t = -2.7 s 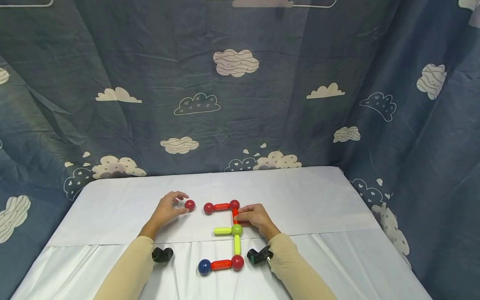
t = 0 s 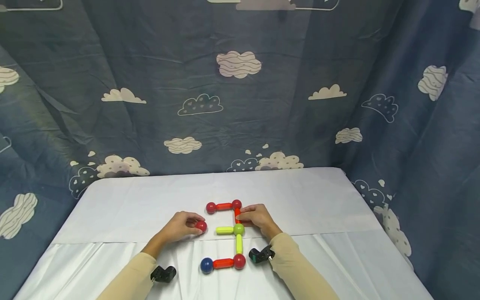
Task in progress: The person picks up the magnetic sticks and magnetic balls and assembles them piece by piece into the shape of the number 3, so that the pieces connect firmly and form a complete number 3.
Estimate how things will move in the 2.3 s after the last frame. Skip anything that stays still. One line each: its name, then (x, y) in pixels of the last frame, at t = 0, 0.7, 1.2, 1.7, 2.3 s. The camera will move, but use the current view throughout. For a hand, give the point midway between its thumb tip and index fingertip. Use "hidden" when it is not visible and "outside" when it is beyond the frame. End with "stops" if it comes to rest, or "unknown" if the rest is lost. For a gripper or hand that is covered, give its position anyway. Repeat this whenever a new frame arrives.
red magnetic ball: (201, 227) (210, 230) stops
left hand: (211, 225) (218, 229) (219, 229) (219, 229) (218, 217)

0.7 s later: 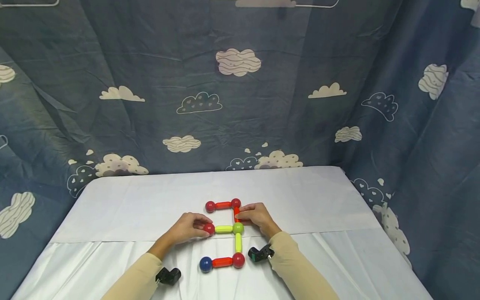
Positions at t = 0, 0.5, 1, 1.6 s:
left hand: (218, 228) (218, 228) (218, 228) (217, 216)

